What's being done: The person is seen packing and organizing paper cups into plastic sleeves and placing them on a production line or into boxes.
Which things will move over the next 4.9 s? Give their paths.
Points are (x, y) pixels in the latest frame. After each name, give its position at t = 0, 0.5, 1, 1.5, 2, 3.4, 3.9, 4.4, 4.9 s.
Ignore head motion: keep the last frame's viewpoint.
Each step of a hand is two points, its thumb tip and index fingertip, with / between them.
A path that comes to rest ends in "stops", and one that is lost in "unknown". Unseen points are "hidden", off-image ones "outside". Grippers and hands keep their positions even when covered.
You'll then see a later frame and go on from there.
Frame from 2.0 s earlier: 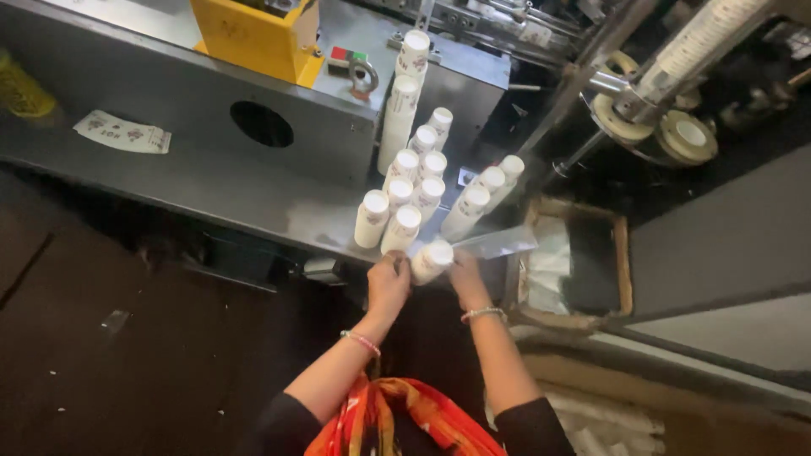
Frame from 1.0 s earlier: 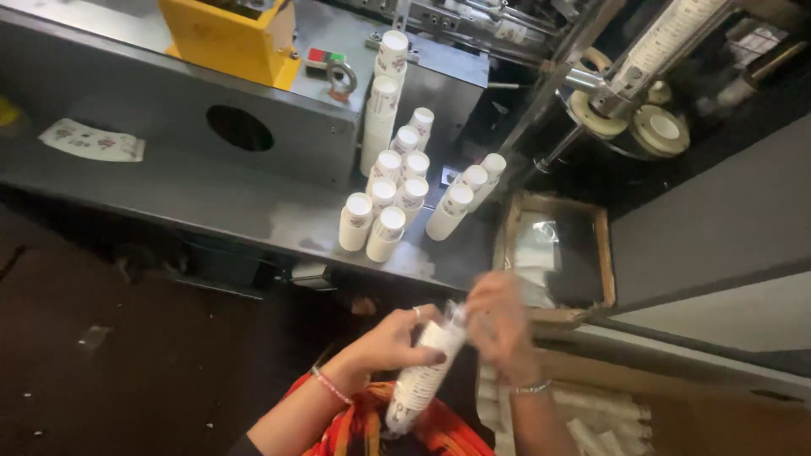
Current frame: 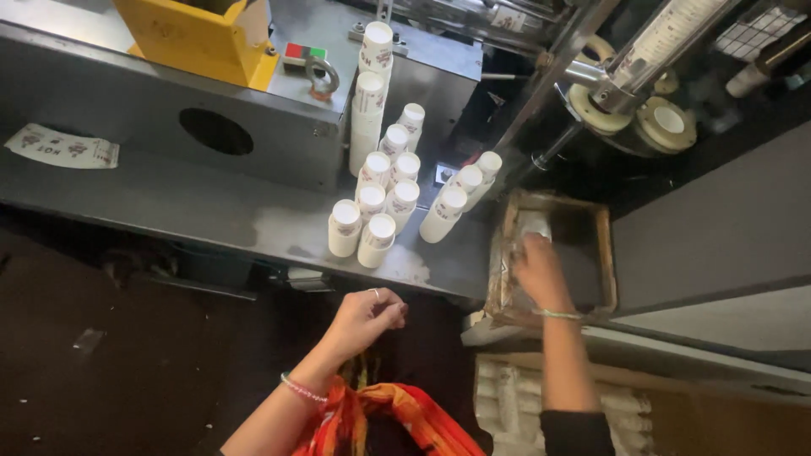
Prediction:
stack of white paper cups: (444, 213) (444, 213) (428, 244) (406, 257) (406, 257) (424, 370) (480, 377) hidden hidden
clear plastic sleeve: (532, 234) (469, 360) (425, 369) (438, 357) (455, 370) (425, 366) (480, 372) hidden hidden
left hand: (401, 305)/(403, 309) (441, 310)/(447, 302) (430, 337)/(424, 337) (424, 321)/(434, 303) (431, 329)/(421, 340) (429, 312)/(435, 307) (452, 349)/(451, 340) (430, 319)/(427, 322) (443, 302)/(445, 303)
right hand: (525, 255)/(521, 244) (466, 332)/(461, 327) (436, 242)/(453, 228) (428, 329)/(420, 308) (434, 327)/(441, 327) (444, 315)/(445, 308) (487, 389)/(500, 378) (517, 248)/(518, 240) (533, 262)/(534, 254)

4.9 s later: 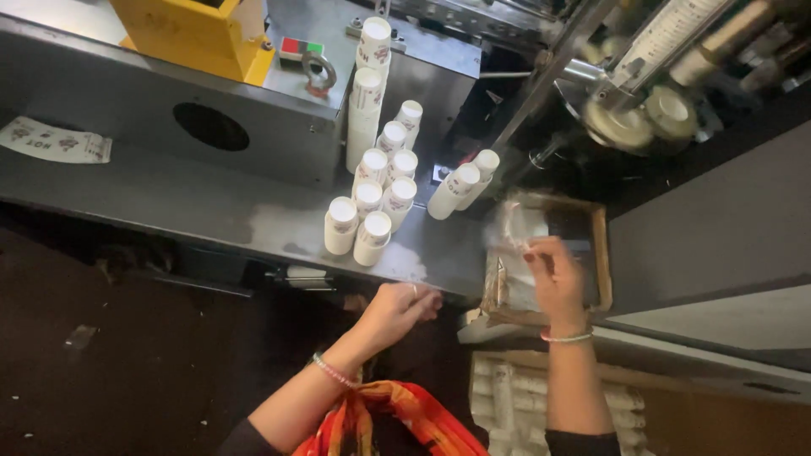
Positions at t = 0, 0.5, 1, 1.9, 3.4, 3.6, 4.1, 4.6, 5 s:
stack of white paper cups: (454, 191) (454, 191) (454, 191) (443, 199) (422, 240) (422, 240) (422, 240) (406, 266) (411, 339)
clear plastic sleeve: (517, 234) (444, 338) (434, 320) (424, 353) (517, 400) (466, 398) (457, 273) (407, 259) (410, 339)
clear plastic sleeve: hidden hidden hidden hidden (401, 350) (397, 367) (413, 339) (397, 352) (419, 410)
left hand: (435, 299)/(436, 300) (440, 301)/(441, 299) (394, 296)/(407, 289) (411, 309)/(397, 318) (400, 308)/(408, 306) (417, 324)/(408, 333) (399, 267)/(406, 270) (380, 275)/(381, 278) (395, 279)/(396, 272)
right hand: (525, 257)/(526, 249) (467, 321)/(468, 321) (457, 319)/(460, 324) (433, 201)/(440, 191) (439, 308)/(436, 313) (424, 319)/(429, 320) (444, 236)/(444, 236) (411, 256)/(410, 242) (412, 280)/(414, 277)

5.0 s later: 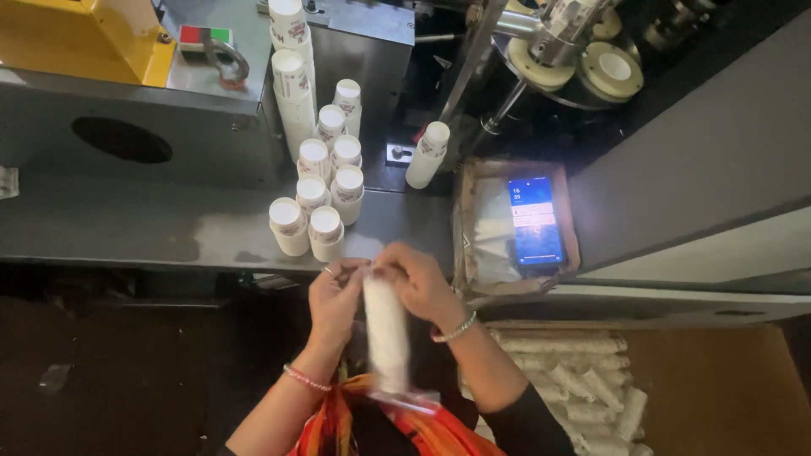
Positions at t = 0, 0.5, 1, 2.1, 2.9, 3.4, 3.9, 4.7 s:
stack of white paper cups: (387, 332) (402, 375) hidden hidden hidden hidden hidden hidden
stack of white paper cups: (347, 193) (347, 193) (347, 193) (350, 198) (345, 250) (345, 250) (345, 250) (366, 385)
clear plastic sleeve: (387, 332) (402, 371) hidden hidden hidden hidden hidden hidden
clear plastic sleeve: (405, 400) (399, 379) (391, 356) (381, 346) (385, 336) (398, 342) (410, 266) (393, 365)
left hand: (365, 273)/(365, 266) (407, 334)/(411, 321) (405, 313)/(414, 314) (387, 319)/(381, 317) (374, 304)/(382, 286) (385, 326)/(374, 335) (353, 257)/(360, 255) (384, 300)/(389, 295)
right hand: (378, 272)/(379, 269) (421, 288)/(426, 284) (472, 353)/(481, 334) (362, 205)/(372, 187) (386, 324)/(386, 314) (380, 304)/(385, 305) (405, 221)/(403, 220) (401, 309)/(390, 306)

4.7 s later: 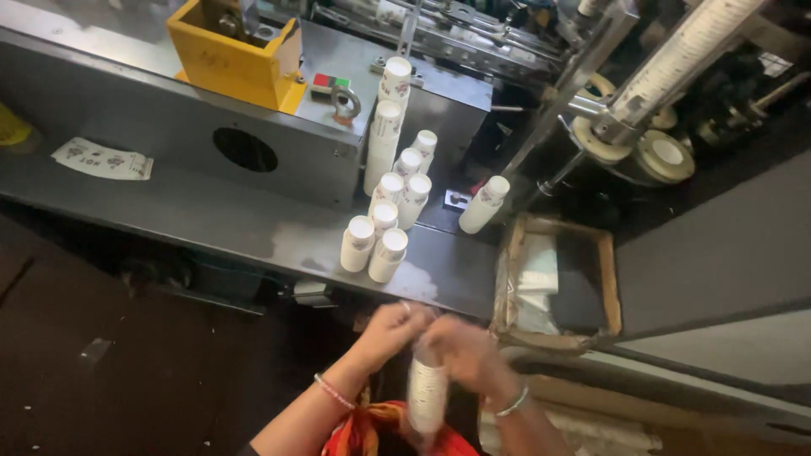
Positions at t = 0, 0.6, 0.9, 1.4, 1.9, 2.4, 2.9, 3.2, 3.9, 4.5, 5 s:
long stack of white paper cups: hidden hidden hidden hidden hidden (430, 311) (471, 271) (463, 278) (456, 275) (467, 295) (427, 289)
left hand: (427, 325)/(431, 322) (444, 340)/(440, 334) (420, 314)/(416, 314) (418, 326)/(416, 324) (417, 304)/(414, 311) (364, 245)/(393, 238) (431, 317)/(422, 293) (418, 313)/(411, 291) (414, 300)/(412, 312) (422, 310)/(415, 319) (399, 304)/(395, 317)
right hand: (443, 337)/(435, 332) (547, 410)/(544, 392) (708, 222)/(685, 222) unknown

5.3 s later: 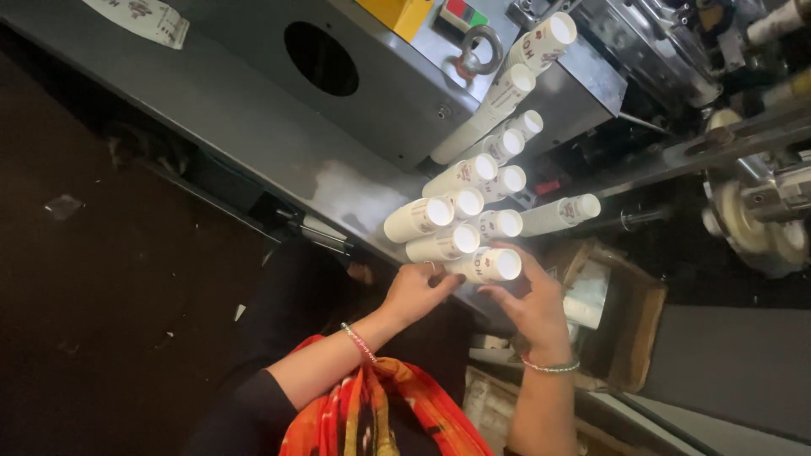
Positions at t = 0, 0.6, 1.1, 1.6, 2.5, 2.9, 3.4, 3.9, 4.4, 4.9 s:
stack of white paper cups: (559, 214) (564, 210) (510, 278) (504, 284) (544, 287) stops
long stack of white paper cups: (484, 266) (502, 255) stops
short stack of white paper cups: hidden (639, 206) (557, 282) (541, 288) (590, 230) (578, 222) stops
clear plastic sleeve: hidden hidden hidden hidden hidden hidden (625, 260) (617, 260) (558, 357) (532, 379)
left hand: (460, 279)/(445, 285) (459, 289)/(444, 293) (460, 287)/(447, 290) (483, 293)/(465, 297) (497, 299)/(486, 322) (492, 299)/(471, 293) (491, 295)/(478, 292) (502, 312)/(483, 310) (539, 323)/(538, 319) (528, 325)/(542, 315)
right hand: (481, 288)/(494, 250) (600, 214)/(633, 199) (525, 293)/(536, 263) (507, 297)/(521, 269) (553, 239)/(574, 219) (600, 276)/(608, 265) (607, 279)/(603, 267) (602, 270)/(602, 260) (583, 357)/(579, 350) (538, 334)/(533, 330)

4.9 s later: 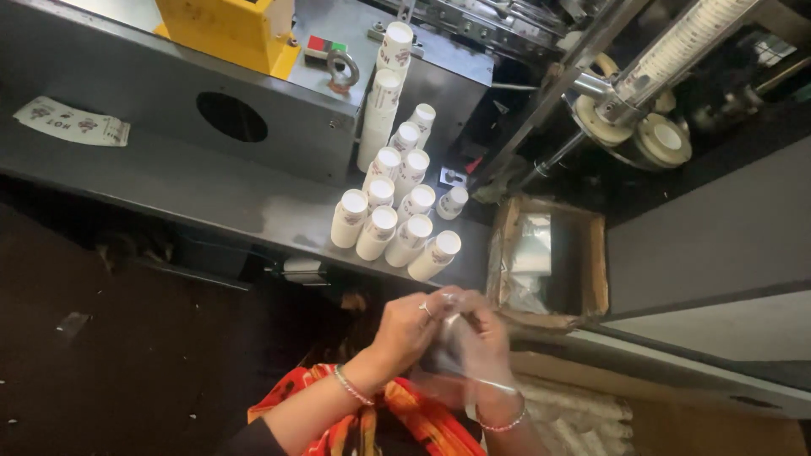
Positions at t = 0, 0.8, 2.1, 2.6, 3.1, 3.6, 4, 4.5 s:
stack of white paper cups: (435, 256) (435, 256) (418, 374) hidden hidden hidden hidden hidden
clear plastic sleeve: (459, 352) (470, 336) (416, 375) hidden hidden hidden hidden hidden
clear plastic sleeve: hidden hidden hidden hidden (526, 241) (470, 337) (453, 343) (449, 355)
left hand: (443, 305)/(452, 293) (436, 313)/(437, 312) (449, 350)/(439, 333) (438, 310)/(440, 316) (428, 306)/(428, 314) (448, 310)/(450, 302) (436, 306)/(442, 296) (435, 331)/(423, 332)
right hand: (455, 311)/(451, 310) (459, 281)/(458, 281) (444, 368)/(457, 352) (531, 272)/(529, 265) (522, 255)/(517, 238) (493, 318)/(492, 315) (437, 317)/(438, 304) (431, 305)/(434, 307)

